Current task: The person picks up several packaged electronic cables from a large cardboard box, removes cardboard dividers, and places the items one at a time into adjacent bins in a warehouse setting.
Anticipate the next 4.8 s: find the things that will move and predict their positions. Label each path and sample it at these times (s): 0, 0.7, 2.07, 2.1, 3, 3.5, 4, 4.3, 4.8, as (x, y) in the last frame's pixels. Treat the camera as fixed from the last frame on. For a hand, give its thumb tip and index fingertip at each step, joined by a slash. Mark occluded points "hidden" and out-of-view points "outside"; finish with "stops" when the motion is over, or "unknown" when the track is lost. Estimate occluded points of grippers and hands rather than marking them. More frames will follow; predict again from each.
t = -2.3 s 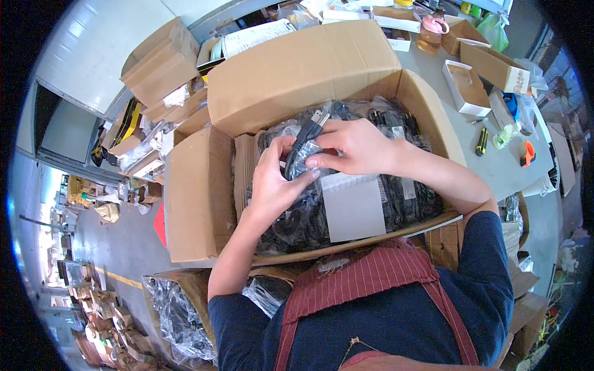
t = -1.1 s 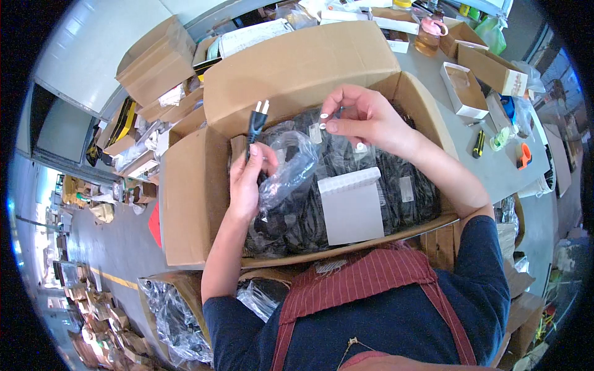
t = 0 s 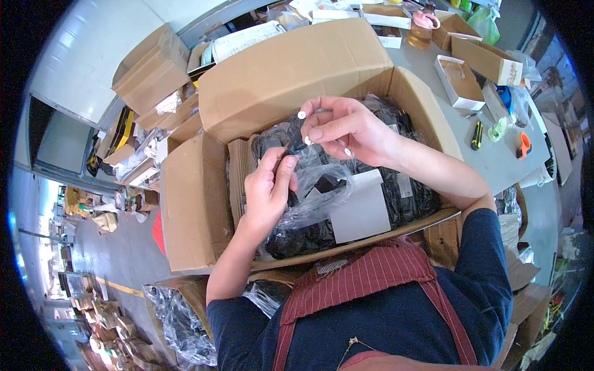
black power strip with cord in clear plastic bag: (306, 193) (298, 189) (296, 187) (296, 187) (300, 198) (302, 203) (303, 206) stops
left hand: (293, 158)/(295, 161) (268, 147)/(281, 171) (267, 148)/(275, 170) (267, 148)/(276, 171) (266, 162)/(270, 192) (293, 176)/(291, 186) (305, 191)/(303, 195) stops
right hand: (317, 135)/(307, 117) (308, 133)/(306, 119) (316, 151)/(301, 120) (318, 146)/(302, 113) (322, 188)/(353, 162) (347, 181)/(341, 162) (347, 186)/(342, 173) (340, 174)/(342, 174) (336, 166)/(331, 161)

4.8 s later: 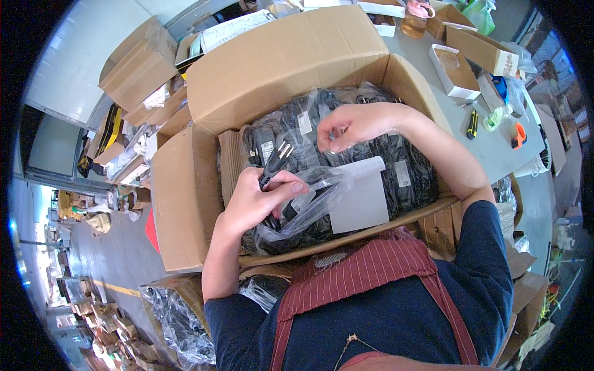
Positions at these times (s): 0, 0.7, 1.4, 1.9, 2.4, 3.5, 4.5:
black power strip with cord in clear plastic bag: (300, 201) (315, 202) (314, 196) (302, 167) (308, 169) (261, 154) (308, 172)
left hand: (300, 186)/(302, 190) (320, 192)/(311, 185) (311, 189)/(304, 183) (291, 179)/(283, 181) (302, 186)/(290, 189) (243, 148)/(239, 158) (301, 177)/(298, 168)
right hand: (333, 155)/(327, 150) (333, 164)/(287, 130) (337, 153)/(299, 107) (331, 144)/(307, 90) (321, 136)/(303, 86) (327, 186)/(297, 196) (353, 123)/(320, 112)

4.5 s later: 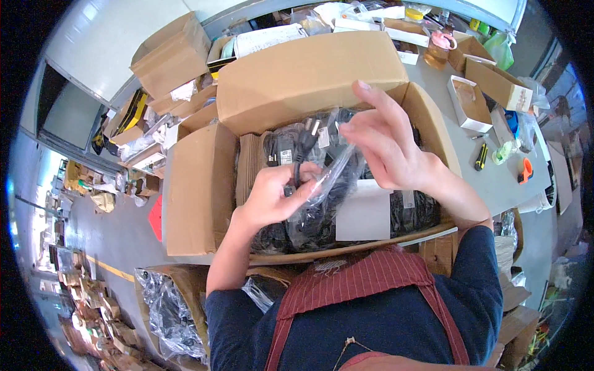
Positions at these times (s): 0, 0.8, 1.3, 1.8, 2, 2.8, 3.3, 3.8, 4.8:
black power strip with cord in clear plastic bag: (323, 181) (204, 250) (150, 322) hidden hidden hidden hidden hidden hidden
black power strip with cord in clear plastic bag: (269, 235) (269, 235) (269, 235) (269, 235) (269, 235) (269, 235) (264, 219) stops
left hand: (316, 184)/(314, 176) (67, 261)/(63, 229) (86, 324)/(89, 320) (108, 336)/(113, 339) (101, 319)/(101, 316) (269, 175)/(265, 177) (237, 195)/(240, 189) (247, 201)/(248, 204) (244, 219)/(241, 204)
right hand: (369, 141)/(343, 126) (405, 111)/(419, 60) (367, 105)/(353, 78) (367, 107)/(355, 88) (364, 115)/(349, 95) (353, 132)/(340, 111) (353, 129)/(342, 105) (353, 127)/(344, 104) (358, 118)/(350, 93)

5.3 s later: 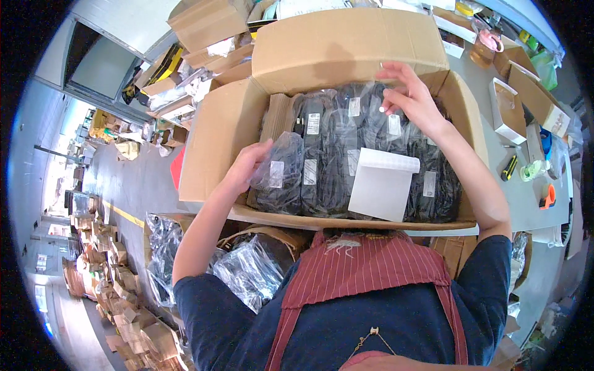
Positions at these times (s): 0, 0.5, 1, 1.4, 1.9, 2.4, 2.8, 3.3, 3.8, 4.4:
black power strip with cord in clear plastic bag: (279, 178) (292, 178) (306, 180) (309, 193) (302, 189) (325, 182) (325, 182) (326, 182) (332, 183) (335, 183)
left hand: (267, 144)/(275, 151) (318, 150)/(291, 140) (312, 145)/(311, 150) (344, 184)/(340, 183) (331, 186)/(342, 184) (348, 158)/(341, 153) (348, 156)/(338, 151) (349, 155)/(340, 149) stops
right hand: (389, 93)/(386, 68) (389, 93)/(386, 69) (392, 91)/(388, 67) (385, 105)/(374, 78) (383, 113)/(371, 78) (376, 117)/(371, 76) (365, 138)/(348, 101) (363, 145)/(340, 106) (367, 139)/(347, 102) (364, 143)/(337, 109)

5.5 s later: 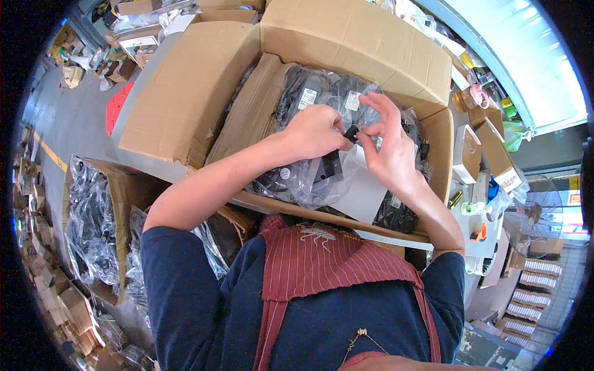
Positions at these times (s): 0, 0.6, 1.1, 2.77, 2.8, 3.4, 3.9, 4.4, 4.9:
black power strip with cord in clear plastic bag: (322, 171) (322, 171) (321, 170) (254, 146) (236, 147) hidden hidden hidden hidden
left hand: (348, 148)/(334, 138) (349, 148)/(334, 138) (345, 141)/(331, 134) (279, 103)/(280, 96) (237, 88)/(244, 83) (50, 219)/(45, 212) (263, 72)/(261, 59) (304, 89)/(274, 68) (301, 101)/(276, 67)
right hand: (367, 136)/(376, 98) (370, 136)/(371, 105) (355, 158)/(344, 119) (399, 144)/(404, 97) (400, 142)/(407, 95) (401, 124)/(398, 93) (397, 121)/(393, 93) (404, 104)/(407, 83) (403, 103)/(411, 81)

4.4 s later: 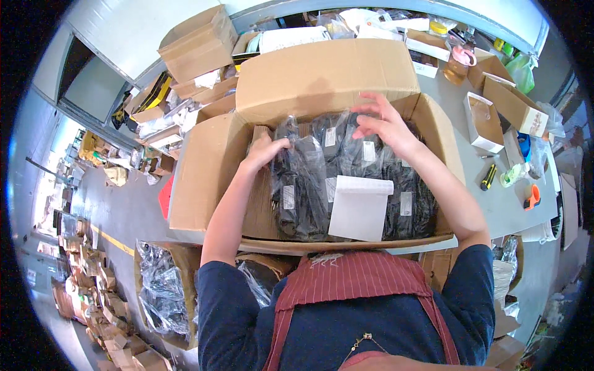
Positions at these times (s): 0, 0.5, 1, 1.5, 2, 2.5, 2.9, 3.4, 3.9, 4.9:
black power strip with cord in clear plastic bag: (288, 148) (289, 147) (249, 135) (309, 197) (316, 196) (317, 197) (305, 195) stops
left hand: (290, 145)/(267, 136) (295, 155)/(269, 135) (256, 127)/(256, 119) (281, 152)/(286, 150) (305, 138)/(301, 147) (335, 164)/(343, 161) (335, 150)/(316, 158) (340, 157)/(322, 164) (338, 157)/(333, 164) (338, 157)/(338, 166)
right hand: (362, 119)/(361, 97) (364, 118)/(365, 93) (374, 110)/(372, 90) (371, 117)/(365, 100) (372, 118)/(369, 99) (366, 120)/(360, 99) (365, 112)/(360, 108) (347, 141)/(348, 135) (347, 143)/(347, 137) (346, 136)/(343, 124)

